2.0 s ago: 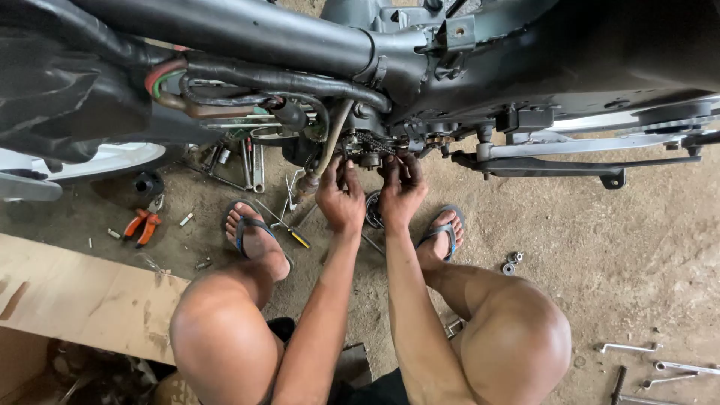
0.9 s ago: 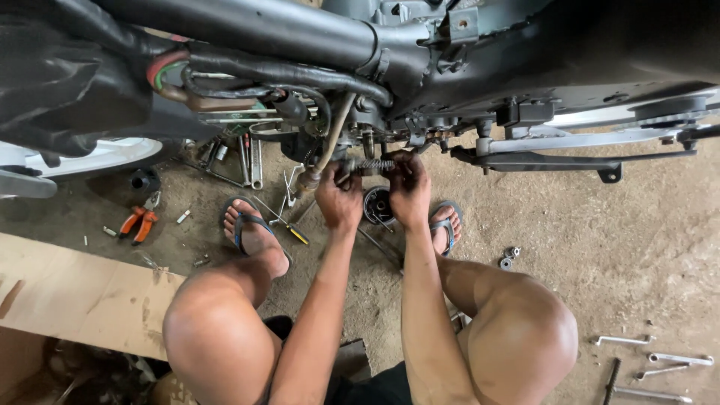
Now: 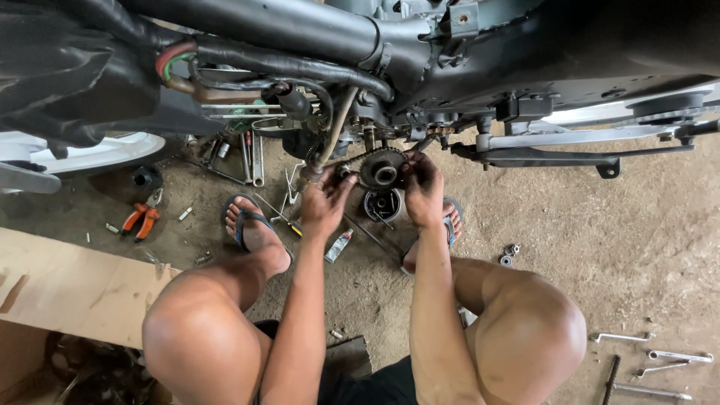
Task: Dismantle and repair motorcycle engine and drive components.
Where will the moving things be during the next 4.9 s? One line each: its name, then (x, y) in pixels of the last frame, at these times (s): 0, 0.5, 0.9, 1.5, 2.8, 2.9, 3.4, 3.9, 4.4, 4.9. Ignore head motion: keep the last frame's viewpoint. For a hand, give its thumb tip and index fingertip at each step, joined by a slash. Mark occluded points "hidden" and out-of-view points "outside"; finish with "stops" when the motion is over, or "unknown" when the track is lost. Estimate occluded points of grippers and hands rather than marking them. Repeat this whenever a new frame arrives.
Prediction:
large sprocket with chain: (381, 169) (382, 173) (378, 174) (379, 171) (380, 153) (380, 152) (377, 148) (376, 143) (371, 139) (371, 139)
small metal sprocket: (344, 172) (334, 167) (343, 174) (355, 172) (359, 150) (360, 149) (353, 145) (353, 141) stops
left hand: (357, 181)/(344, 170) (333, 174)/(329, 161) (351, 186)/(342, 173) (359, 181)/(357, 165) (357, 164)/(357, 147) (358, 162)/(356, 144) (351, 154)/(350, 137) (352, 153)/(347, 141) (351, 148)/(345, 139) (355, 147)/(348, 139)
right hand: (404, 166)/(400, 160) (404, 168)/(402, 161) (407, 166)/(405, 161) (401, 169)/(402, 163) (396, 157)/(401, 151) (392, 161)/(397, 157) (380, 158)/(403, 152) (370, 150)/(376, 155) (382, 146)/(386, 146) (386, 141)/(389, 145)

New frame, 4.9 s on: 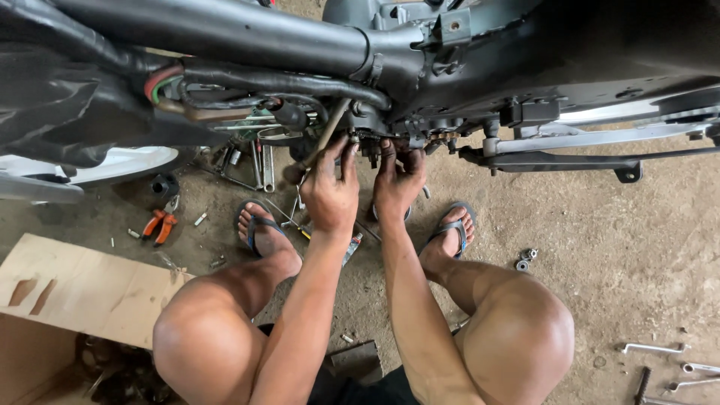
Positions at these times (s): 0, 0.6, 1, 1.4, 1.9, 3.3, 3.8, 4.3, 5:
left hand: (353, 148)/(346, 140) (350, 143)/(343, 142) (355, 146)/(351, 146) (358, 144)/(354, 148) (382, 150)/(371, 148) (374, 148)/(379, 152) (352, 148)/(352, 148) (354, 148)/(351, 144) (359, 147)/(369, 158)
right hand: (387, 140)/(390, 145) (387, 141)/(393, 147) (389, 142)/(398, 148) (398, 146)/(402, 155) (398, 146)/(402, 152) (399, 141)/(401, 148) (401, 141)/(404, 144) (402, 142)/(405, 144) (406, 139)/(407, 145)

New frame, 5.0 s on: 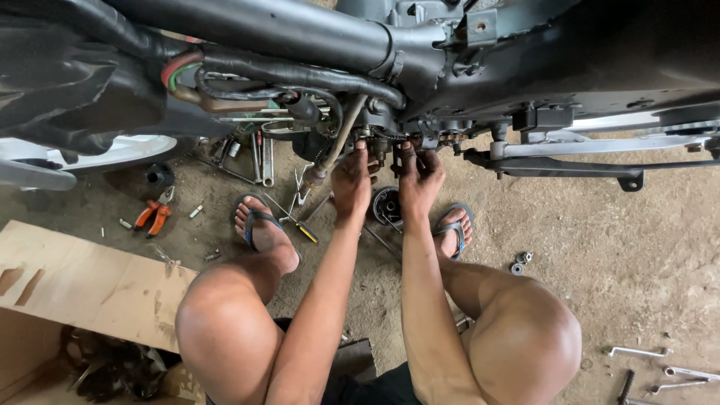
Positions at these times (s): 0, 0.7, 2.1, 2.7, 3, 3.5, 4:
large sprocket with chain: (382, 139) (388, 141) (377, 143) (372, 146) (369, 146) stops
left hand: (360, 150)/(369, 161) (372, 154)/(376, 160) (350, 136)/(336, 135) (350, 134)/(334, 132) (349, 134)/(336, 136) (344, 140)/(332, 137) (344, 148)/(328, 139)
right hand: (409, 144)/(409, 150) (407, 143)/(407, 153) (376, 143)/(367, 149) (377, 132)/(370, 145) (375, 134)/(368, 146) (365, 134)/(365, 144) (367, 139)/(368, 150)

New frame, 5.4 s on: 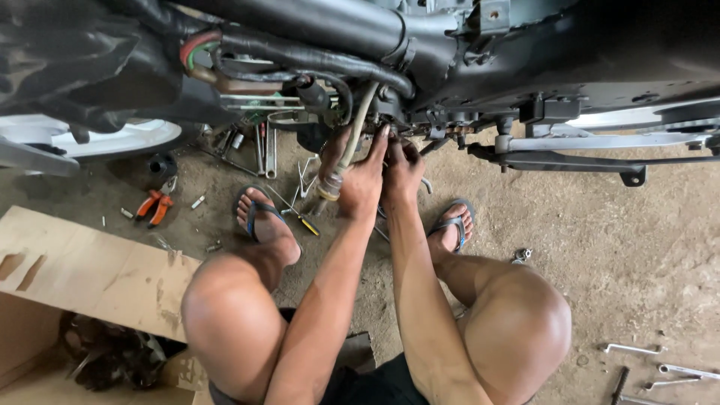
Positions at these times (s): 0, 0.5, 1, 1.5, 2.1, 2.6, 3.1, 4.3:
left hand: (389, 136)/(362, 125) (387, 127)/(361, 133) (387, 131)/(360, 129) (366, 154)/(365, 137) (367, 154)/(371, 141) (361, 151)/(365, 139) (363, 150)/(368, 136) (365, 151)/(372, 138)
right hand: (394, 136)/(391, 145) (392, 149)/(390, 156) (398, 149)/(403, 145) (371, 151)/(385, 145) (377, 151)/(389, 148) (373, 151)/(381, 143) (388, 147)/(377, 156) (367, 150)/(368, 145)

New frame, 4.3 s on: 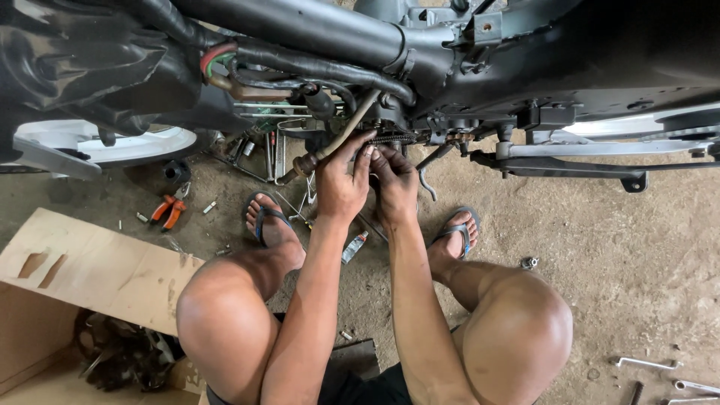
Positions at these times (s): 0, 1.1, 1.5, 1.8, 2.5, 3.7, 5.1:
small metal sprocket: (370, 145) (369, 136) (373, 129) (378, 127) (378, 129) hidden (374, 132)
left hand: (370, 151)/(377, 138) (366, 147)/(362, 141) (371, 136)/(361, 135) (372, 134)/(362, 142) (380, 136)/(384, 142) (396, 141)/(387, 139) (376, 141)/(364, 135)
right hand: (373, 151)/(373, 147) (381, 141)/(380, 140) (381, 134)/(379, 135) (382, 130)/(379, 132) (411, 144)/(414, 149) (410, 141)/(416, 150) (409, 137)/(418, 142)

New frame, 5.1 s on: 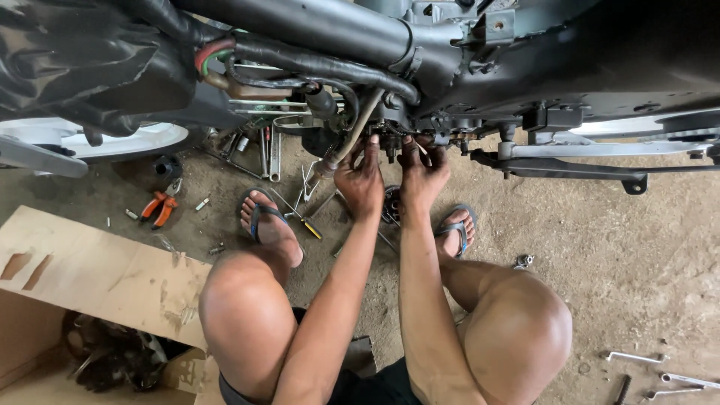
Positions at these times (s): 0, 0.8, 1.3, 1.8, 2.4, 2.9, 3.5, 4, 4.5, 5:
large sprocket with chain: (390, 135) (399, 134) (396, 139) (387, 134) (382, 131) (423, 196) (407, 222) (413, 212) (398, 233) hidden
small metal sprocket: (374, 130) (383, 131) hidden hidden hidden (344, 173) (337, 197) (339, 214) (341, 218) (341, 223)
left hand: (375, 139)/(363, 133) (384, 141)/(382, 148) (383, 141)/(389, 151) (374, 129)/(345, 126) (370, 128)/(348, 123) (361, 161)/(355, 157) (354, 194)/(349, 193) (352, 213)/(346, 211) (351, 217)/(346, 216) (352, 222)/(347, 219)
right hand: (409, 136)/(418, 141) (417, 136)/(421, 139) (418, 143)/(417, 143) (395, 133)/(399, 134) (392, 131)/(396, 136) (417, 204)/(415, 184) (400, 214)/(409, 210) (405, 207)/(403, 197) (395, 221)/(400, 220) (398, 217)/(406, 216)

